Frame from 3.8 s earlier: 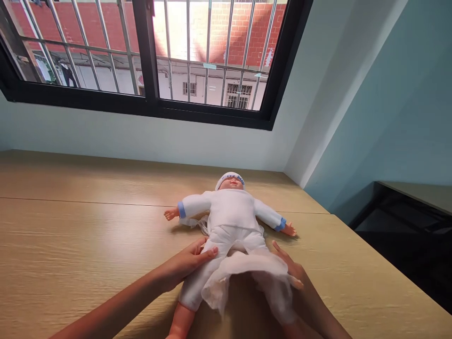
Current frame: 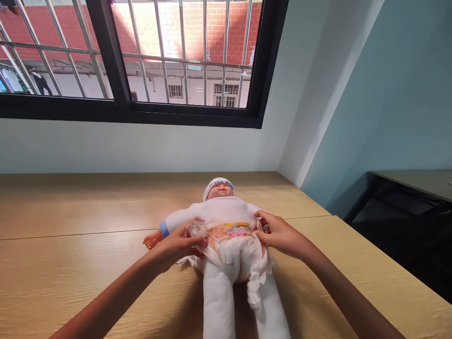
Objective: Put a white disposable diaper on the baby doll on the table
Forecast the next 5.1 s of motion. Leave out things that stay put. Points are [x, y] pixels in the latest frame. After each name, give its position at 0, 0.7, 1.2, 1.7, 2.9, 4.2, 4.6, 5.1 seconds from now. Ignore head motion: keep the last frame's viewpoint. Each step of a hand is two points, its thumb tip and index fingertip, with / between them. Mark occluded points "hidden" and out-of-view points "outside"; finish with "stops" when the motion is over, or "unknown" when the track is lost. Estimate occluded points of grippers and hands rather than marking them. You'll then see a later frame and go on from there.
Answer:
white disposable diaper: [233, 247] [240, 252] [225, 240] [224, 240] [221, 241] [215, 241] [214, 240] [218, 243]
left hand: [212, 242]/[210, 228] [243, 261]/[244, 241] [255, 274]/[267, 241] [256, 274]/[266, 242] [268, 273]/[263, 243] [263, 266]/[254, 244] [269, 270]/[255, 243] [272, 276]/[264, 256]
right hand: [254, 234]/[251, 224] [248, 240]/[246, 228] [267, 273]/[271, 265] [265, 253]/[270, 252] [267, 227]/[266, 218] [270, 230]/[273, 239] [258, 232]/[260, 242] [259, 228]/[263, 237]

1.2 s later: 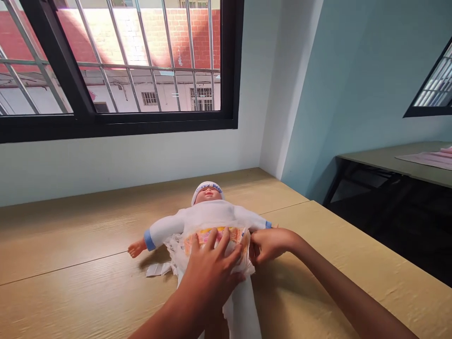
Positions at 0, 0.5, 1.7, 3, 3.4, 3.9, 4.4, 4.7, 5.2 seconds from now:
white disposable diaper: [210, 245] [210, 245] [206, 247] [199, 248] [198, 249] [203, 250] [203, 253] stops
left hand: [242, 273]/[249, 239] [242, 273]/[249, 239] [253, 270]/[246, 241] [248, 264]/[238, 243] [254, 266]/[240, 242] [257, 272]/[248, 254] [264, 286]/[249, 243] [266, 288]/[251, 247] [258, 277]/[252, 261]
right hand: [255, 269]/[258, 260] [253, 250]/[256, 248] [249, 225]/[249, 216] [250, 227]/[255, 235] [239, 232]/[243, 241] [239, 227]/[246, 235] [250, 227]/[259, 234] [239, 230]/[246, 238] [228, 232]/[233, 238]

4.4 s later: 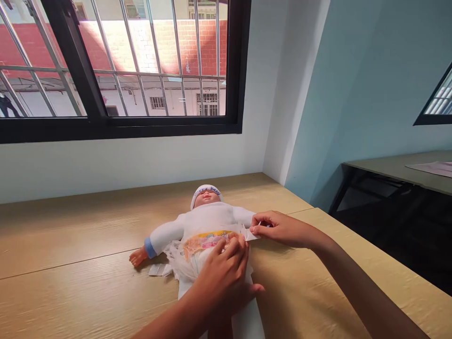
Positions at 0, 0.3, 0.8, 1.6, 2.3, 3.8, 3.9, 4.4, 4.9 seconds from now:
left hand: [264, 292]/[251, 247] [266, 294]/[252, 251] [259, 283]/[253, 265] [261, 283]/[253, 268] [257, 283]/[254, 275] [243, 279]/[238, 260] [243, 280]/[238, 261] [246, 280]/[239, 263] [245, 279]/[241, 265]
right hand: [251, 231]/[260, 238] [241, 233]/[248, 241] [229, 235]/[234, 242] [232, 224]/[231, 234] [232, 244]/[226, 242] [231, 248]/[222, 242] [232, 248]/[223, 240] [231, 248]/[222, 242] [231, 245]/[225, 246]

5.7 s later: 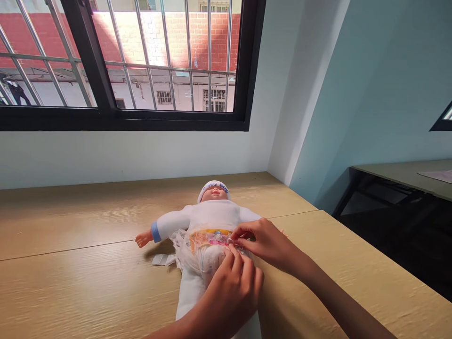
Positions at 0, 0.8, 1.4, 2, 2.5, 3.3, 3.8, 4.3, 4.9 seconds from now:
white disposable diaper: [210, 251] [210, 252] [210, 252] [210, 252] [210, 252] [195, 251] [207, 257] [211, 255] [201, 249]
left hand: [250, 278]/[249, 271] [251, 277]/[250, 267] [251, 274]/[250, 264] [245, 273]/[246, 257] [244, 273]/[247, 256] [247, 285]/[238, 266] unknown
right hand: [239, 242]/[231, 244] [238, 245]/[227, 249] [238, 244]/[229, 249] [239, 245]/[229, 253] [237, 245]/[232, 252] [237, 247]/[223, 251] [236, 250]/[222, 252] [236, 247]/[224, 253] [208, 242]/[225, 251]

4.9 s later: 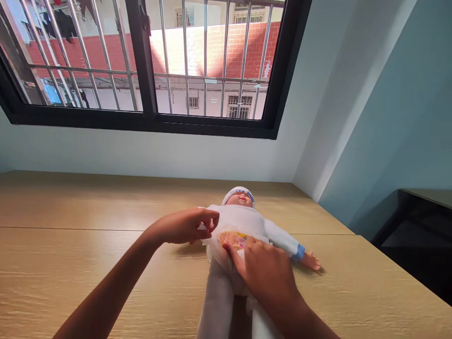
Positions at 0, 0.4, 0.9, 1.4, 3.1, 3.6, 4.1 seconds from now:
white disposable diaper: [230, 252] [239, 251] [241, 262] [245, 263] [257, 269] stops
left hand: [210, 234]/[206, 234] [238, 239]/[231, 237] [249, 252]/[240, 241] [246, 246]/[237, 244] [248, 254]/[251, 255] [248, 254]/[249, 259] [245, 251]/[256, 254]
right hand: [235, 246]/[250, 259] [244, 252]/[242, 260] [249, 266]/[260, 270] [258, 271]/[262, 269] [265, 253]/[263, 252] unknown

